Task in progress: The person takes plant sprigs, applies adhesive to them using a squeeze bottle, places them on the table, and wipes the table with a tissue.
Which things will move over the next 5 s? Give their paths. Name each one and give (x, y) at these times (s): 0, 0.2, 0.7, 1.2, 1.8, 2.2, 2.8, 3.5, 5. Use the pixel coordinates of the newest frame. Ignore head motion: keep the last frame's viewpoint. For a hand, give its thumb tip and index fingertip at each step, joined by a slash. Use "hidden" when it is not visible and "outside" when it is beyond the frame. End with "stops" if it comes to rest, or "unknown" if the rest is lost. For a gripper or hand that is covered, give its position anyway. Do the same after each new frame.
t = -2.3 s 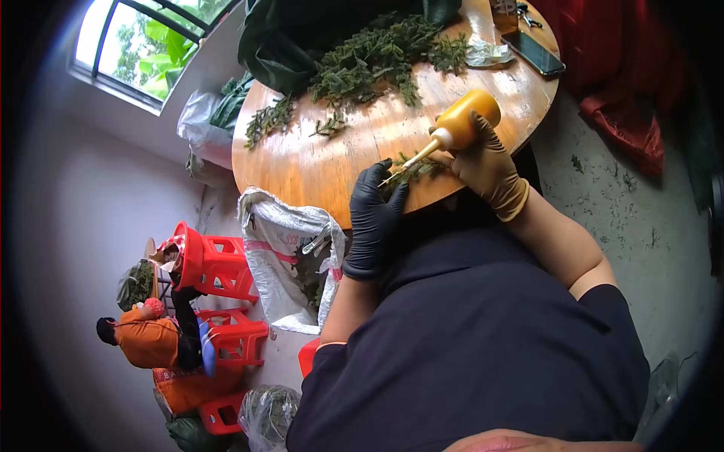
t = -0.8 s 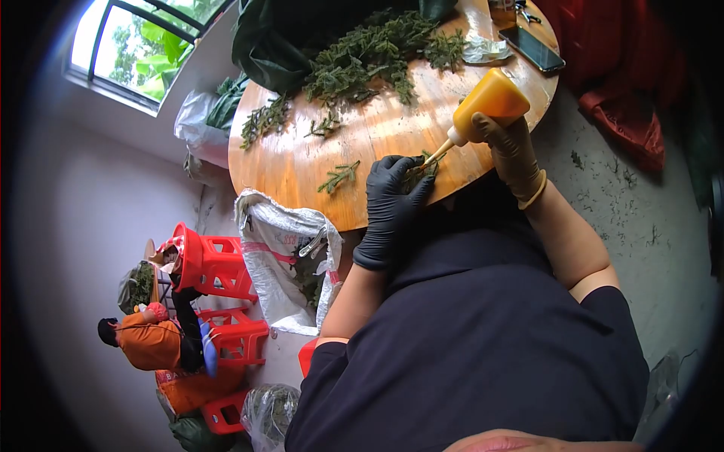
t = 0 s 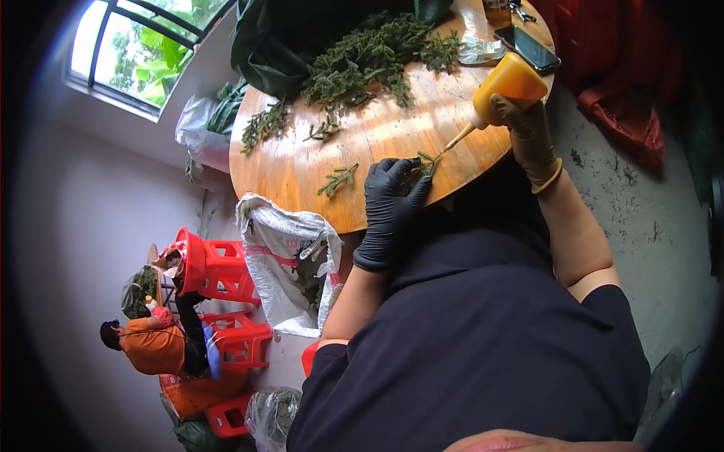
yellow squeeze bottle of glue: (508, 90) (512, 88) (512, 88) (499, 95) (506, 91) (498, 95) (482, 108) (488, 104) (502, 94)
green plant sprig: (421, 168) (417, 170) (407, 174) hidden hidden hidden hidden hidden hidden
green plant sprig: (337, 180) (337, 180) (337, 180) (337, 180) (418, 188) (418, 185) stops
right hand: (496, 100)/(494, 86) (500, 96)/(498, 83) (509, 88)/(500, 74) (500, 96)/(486, 82) (506, 93)/(494, 76) (495, 100)/(483, 84) (473, 119)/(461, 103) (477, 113)/(474, 102) (494, 100)/(488, 89)

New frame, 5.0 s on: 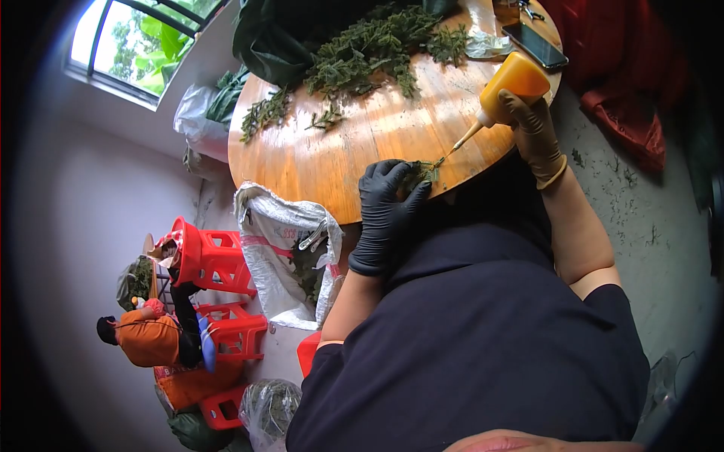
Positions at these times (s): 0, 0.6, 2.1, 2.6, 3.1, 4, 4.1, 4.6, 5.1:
yellow squeeze bottle of glue: (512, 89) (517, 87) (521, 86) (515, 88) (500, 97) (490, 104) (490, 105) (483, 108) (492, 102)
green plant sprig: (327, 119) (327, 119) (377, 99) (413, 175) stops
left hand: (425, 187)/(415, 169) (425, 185)/(414, 168) (370, 105)/(365, 98) (388, 184)/(390, 174) (400, 191)/(396, 177) (410, 187)/(403, 172) stops
right hand: (504, 94)/(498, 83) (508, 93)/(501, 80) (530, 82)/(505, 72) (521, 85)/(497, 75) (500, 99)/(486, 84) (488, 107)/(479, 98) (487, 110)/(476, 93) (476, 116)/(464, 100) (486, 108)/(477, 96)

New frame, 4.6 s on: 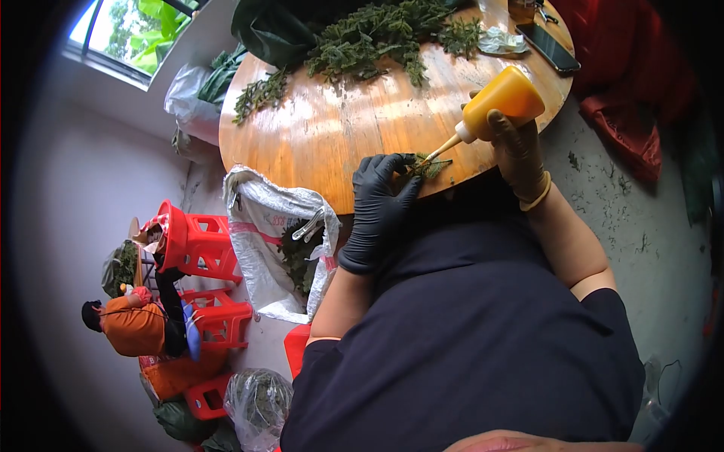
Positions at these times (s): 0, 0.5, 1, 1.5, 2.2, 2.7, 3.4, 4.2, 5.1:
yellow squeeze bottle of glue: (501, 104) (511, 99) (520, 94) (529, 91) (548, 85) (543, 84) (542, 84) (507, 100) (495, 107)
left hand: (417, 178)/(411, 164) (416, 177)/(407, 164) (416, 177)/(406, 165) (414, 178)/(404, 164) (268, 258)/(255, 249) (417, 80)/(389, 65) (386, 173)/(387, 153) (397, 173)/(387, 139) (397, 176)/(388, 144)
right hand: (495, 112)/(481, 94) (506, 104)/(495, 91) (512, 99)/(503, 84) (520, 92)/(516, 81) (565, 82)/(536, 67) (561, 80)/(533, 67) (558, 82)/(530, 68) (502, 106)/(494, 94) (483, 116)/(480, 102)

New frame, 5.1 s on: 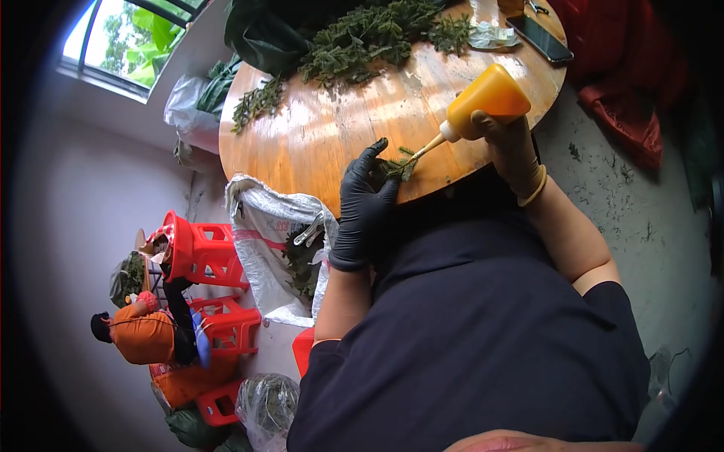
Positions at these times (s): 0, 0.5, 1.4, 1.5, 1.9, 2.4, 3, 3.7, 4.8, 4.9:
yellow squeeze bottle of glue: (486, 103) (498, 95) (509, 87) (509, 87) (516, 85) (525, 80) (517, 83) (521, 81) stops
left hand: (394, 177)/(384, 146) (391, 175)/(387, 148) (392, 178)/(394, 153) (392, 178)/(394, 153) (391, 179)/(390, 151) (382, 177)/(378, 143) (392, 177)/(373, 140) (250, 260)/(223, 232) (385, 147)/(382, 123) (362, 137)/(359, 114)
right hand: (474, 113)/(472, 99) (486, 106)/(486, 91) (499, 95)/(499, 81) (499, 94)/(499, 80) (510, 89)/(504, 76) (528, 80)/(513, 66) (525, 84)/(503, 70) (530, 80)/(507, 66) stops

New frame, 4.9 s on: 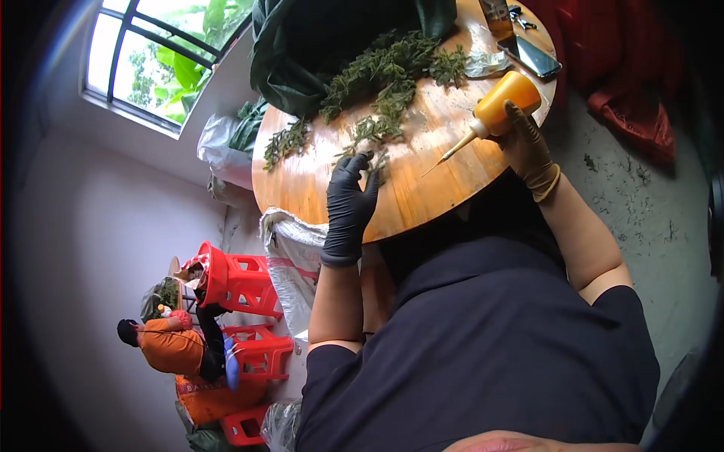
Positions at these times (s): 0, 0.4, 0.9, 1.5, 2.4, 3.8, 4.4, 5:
yellow squeeze bottle of glue: (506, 104) (505, 104) (506, 103) (499, 109) (486, 119) (498, 109) (510, 101) (502, 105)
green plant sprig: (377, 165) (395, 175) (417, 186) (419, 181) (431, 187) (431, 186) (391, 201) hidden
left hand: (375, 171)/(370, 151) (385, 188)/(380, 168) (415, 197)/(405, 175) (404, 188)/(401, 176) (424, 196)/(422, 178) (425, 196)/(424, 176) (391, 210)/(383, 180) (340, 170)/(328, 146)

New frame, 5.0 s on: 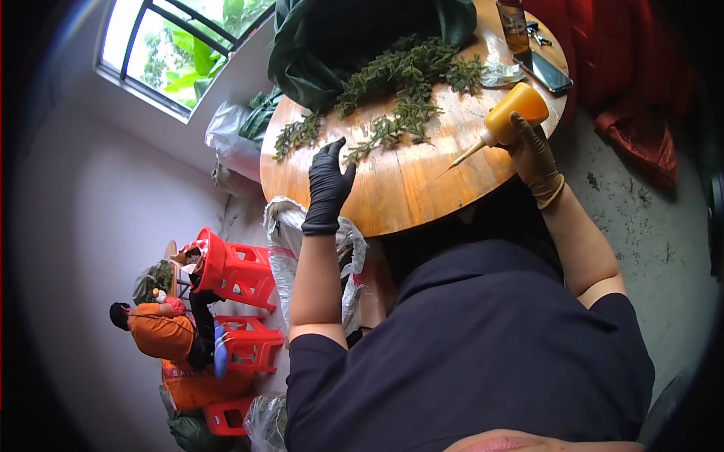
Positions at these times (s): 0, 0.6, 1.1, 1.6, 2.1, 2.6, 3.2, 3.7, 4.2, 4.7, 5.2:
yellow squeeze bottle of glue: (515, 114) (518, 113) (514, 115) (507, 119) (492, 128) (497, 126) (511, 119) (519, 113) (515, 114) (505, 106) (509, 108)
green plant sprig: (361, 150) (427, 185) (439, 183) (434, 183) (433, 185) (434, 184) (435, 185) (436, 185) (416, 194) hidden hidden
left hand: (352, 163)/(342, 139) (419, 193)/(422, 171) (431, 196)/(426, 183) (439, 193)/(431, 180) (441, 193)/(433, 181) (442, 194)/(432, 183) (440, 195)/(431, 183) (440, 195)/(431, 183) (409, 206)/(404, 193) (325, 199)/(321, 188) (363, 109)/(363, 110)
right hand: (516, 114)/(504, 101) (520, 114)/(507, 101) (513, 116)/(504, 105) (504, 121)/(500, 111) (481, 136)/(481, 128) (485, 135)/(487, 124) (499, 126)/(502, 112) (507, 120)/(509, 106) (516, 111)/(506, 99) (507, 103)/(494, 94) (510, 108)/(499, 97)

